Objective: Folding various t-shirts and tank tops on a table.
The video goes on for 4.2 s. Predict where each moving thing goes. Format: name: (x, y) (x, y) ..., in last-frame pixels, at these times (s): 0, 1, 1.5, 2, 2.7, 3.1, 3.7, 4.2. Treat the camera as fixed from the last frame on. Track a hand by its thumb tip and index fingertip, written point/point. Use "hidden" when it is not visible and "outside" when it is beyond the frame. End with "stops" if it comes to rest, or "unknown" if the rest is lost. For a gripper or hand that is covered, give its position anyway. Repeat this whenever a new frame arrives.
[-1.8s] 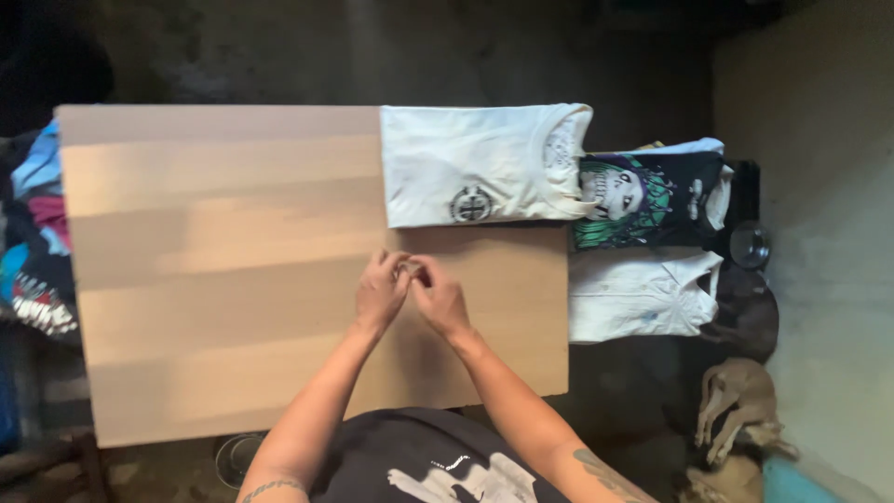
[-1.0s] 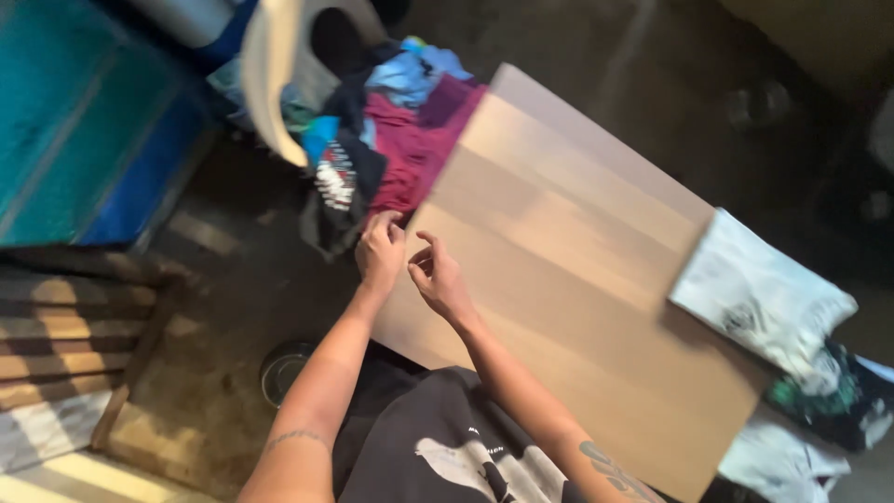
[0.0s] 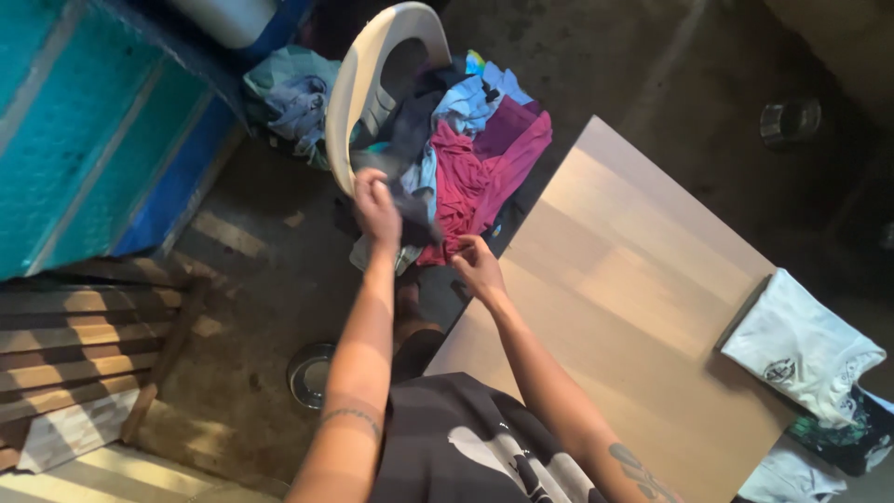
black t-shirt with white and red lettering: (398, 212) (731, 414) outside (634, 446) (647, 338) (667, 358) (654, 351) (667, 358)
left hand: (380, 182)/(382, 175) (605, 387)/(620, 376) (809, 367)/(852, 363) (593, 350)/(611, 335) (505, 355)/(532, 345) (537, 360)/(541, 353) (541, 313)/(538, 312) (545, 340)/(549, 321)
right hand: (453, 256)/(459, 239) (867, 445)/(870, 427) outside (823, 488)/(804, 464) (644, 447)/(656, 434) (687, 466)/(694, 460) (704, 445)/(701, 439) (738, 451)/(735, 439)

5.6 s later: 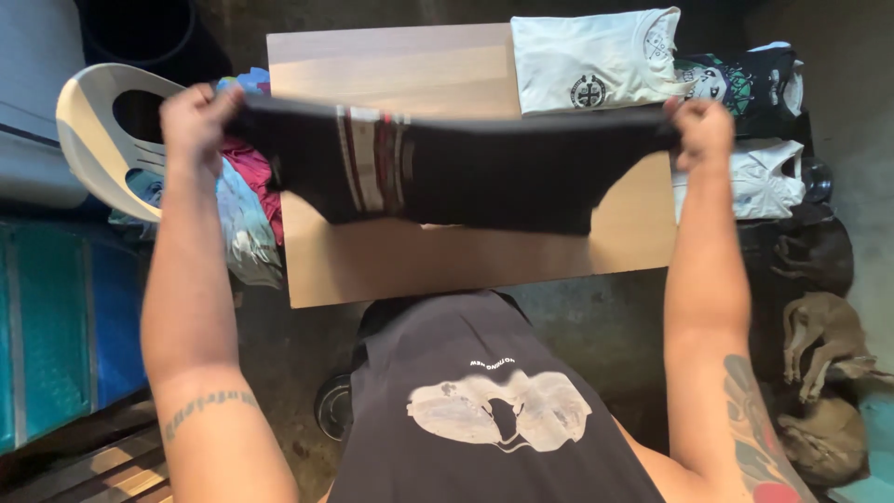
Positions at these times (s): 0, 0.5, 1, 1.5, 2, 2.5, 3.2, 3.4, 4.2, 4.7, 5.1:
black t-shirt with white and red lettering: (454, 168) (448, 120) (446, 177) (442, 184) (444, 197) (450, 198) (435, 201) (436, 209) (431, 210) (424, 215) (412, 201)
left hand: (239, 92)/(234, 95) (241, 185)/(231, 168) (307, 260)/(304, 262) (303, 273)/(299, 275) (313, 289)/(302, 289) (326, 278)/(312, 281) (314, 268)/(299, 257) (390, 231)/(394, 215) (416, 223)/(414, 208) (341, 191)/(328, 170) (312, 208)/(309, 198)
right hand: (672, 108)/(682, 108) (667, 167)/(687, 157) (603, 228)/(606, 222) (599, 210)/(606, 205) (594, 245)/(603, 240) (600, 214)/(603, 211) (579, 228)/(589, 220) (580, 217)/(594, 212) (554, 214)/(561, 195) (379, 214)/(381, 188) (386, 207)/(386, 195)

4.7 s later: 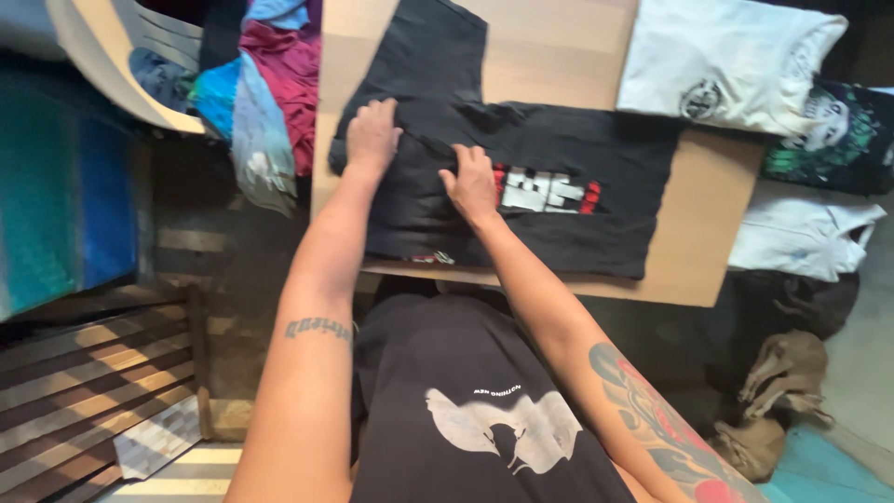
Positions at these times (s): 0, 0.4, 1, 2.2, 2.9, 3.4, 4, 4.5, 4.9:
black t-shirt with white and red lettering: (489, 184) (494, 178) (489, 174) (488, 175) (483, 202) (448, 198) (392, 196) (415, 200) (476, 210)
left hand: (399, 130)/(391, 101) (376, 156)/(376, 144) (387, 74)/(370, 44) (353, 80)/(355, 80) (348, 205)/(337, 191) (421, 222)/(423, 186) (342, 207)/(336, 198) (355, 216)/(347, 184) (524, 228)/(518, 197)
right hand: (441, 173)/(452, 145) (455, 171)/(460, 157) (588, 121)/(594, 93) (669, 172)/(671, 164) (638, 214)/(659, 214) (566, 205)/(586, 191) (402, 225)/(409, 207) (479, 219)/(486, 203) (515, 263)/(516, 226)

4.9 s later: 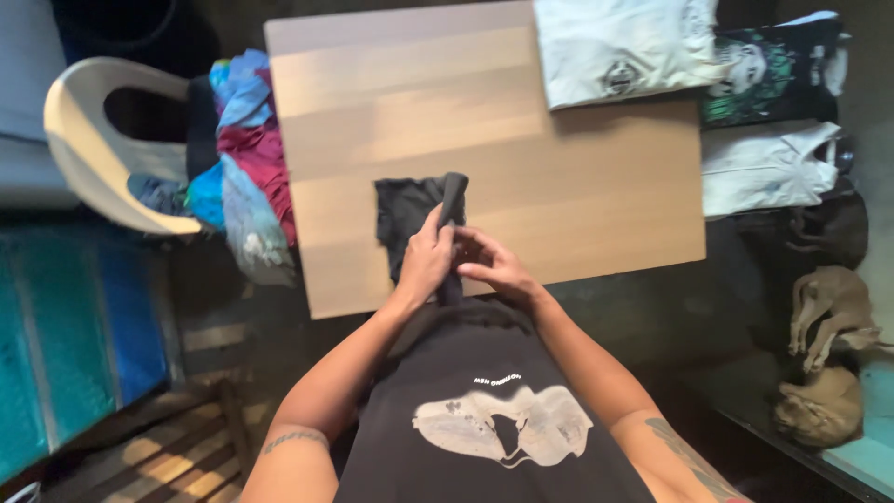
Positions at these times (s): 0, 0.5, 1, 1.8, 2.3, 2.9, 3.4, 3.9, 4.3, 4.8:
black t-shirt with white and red lettering: (422, 228) (570, 200) (591, 119) (584, 39) (602, 21) stops
pinkish-red tank top: (261, 165) (261, 165) (261, 165) (261, 165) (261, 165) (261, 165) (232, 136) (162, 122) (167, 241) (421, 128)
left hand: (456, 225)/(448, 202) (578, 154)/(588, 136) (554, 99)/(538, 82) (560, 65)/(565, 25) (469, 150)/(472, 141) (251, 249)/(248, 243) (266, 211)/(261, 210) (172, 180)/(167, 170) (172, 201)/(155, 155) (184, 116)/(175, 84)
right hand: (467, 263)/(460, 231) (626, 205)/(600, 198) (659, 111)/(649, 101) (591, 52)/(600, 18) (480, 153)/(473, 129) (248, 271)/(239, 260) (226, 262)/(221, 251) (247, 247)/(240, 230) (232, 183)/(235, 177) (610, 68)/(609, 71)

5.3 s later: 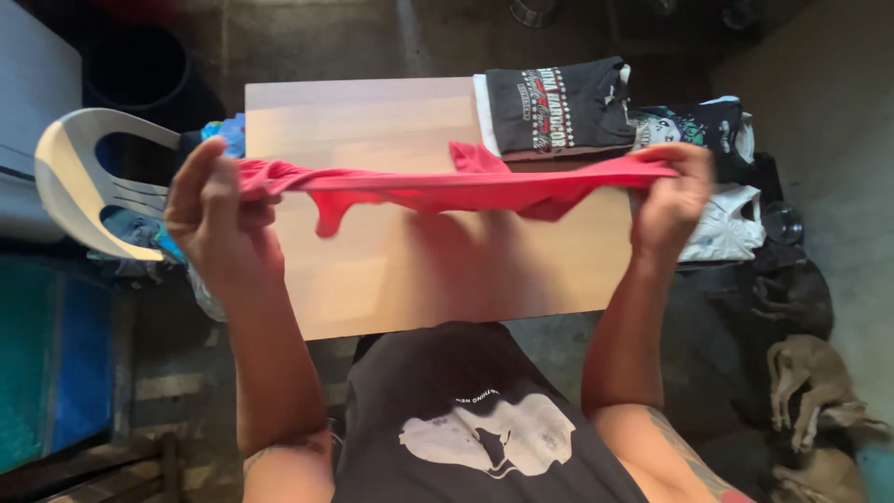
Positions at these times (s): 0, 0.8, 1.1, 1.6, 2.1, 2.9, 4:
pinkish-red tank top: (454, 189) (396, 188) (395, 186) (383, 191) (425, 202) (403, 157) (425, 219)
left hand: (244, 167)/(227, 143) (352, 230)/(348, 216) (401, 302)/(406, 274) (344, 266)/(343, 248) (198, 233)/(212, 206) (127, 63)/(126, 65) (243, 296)/(249, 282)
right hand: (649, 180)/(645, 149) (463, 239)/(466, 213) (474, 284)/(475, 264) (468, 251)/(470, 239) (629, 213)/(622, 204) (677, 130)/(657, 121) (592, 321)/(581, 308)

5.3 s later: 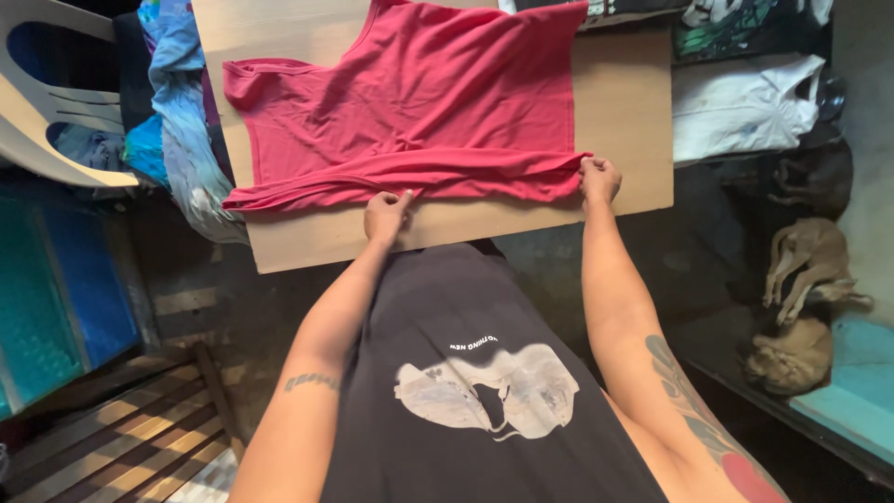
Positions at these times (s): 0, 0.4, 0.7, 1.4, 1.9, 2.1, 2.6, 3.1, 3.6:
pinkish-red tank top: (426, 112) (409, 117) (397, 126) (412, 154) (420, 159) (424, 160) (401, 158) (381, 179) (393, 179)
left hand: (411, 194)/(406, 203) (382, 196)/(380, 205) (341, 214)/(339, 218) (344, 269)/(341, 267) (410, 244)/(418, 240) (429, 229)/(441, 222) (431, 243)/(428, 218) (454, 249)/(458, 231) (460, 257)/(462, 245)
right hand: (585, 155)/(587, 158) (568, 159)/(573, 161) (563, 198)/(561, 200) (544, 290)/(535, 279) (539, 294)/(533, 285) (550, 275)/(542, 267) (509, 241)/(501, 229) (475, 237)/(475, 224) (477, 242)/(477, 233)

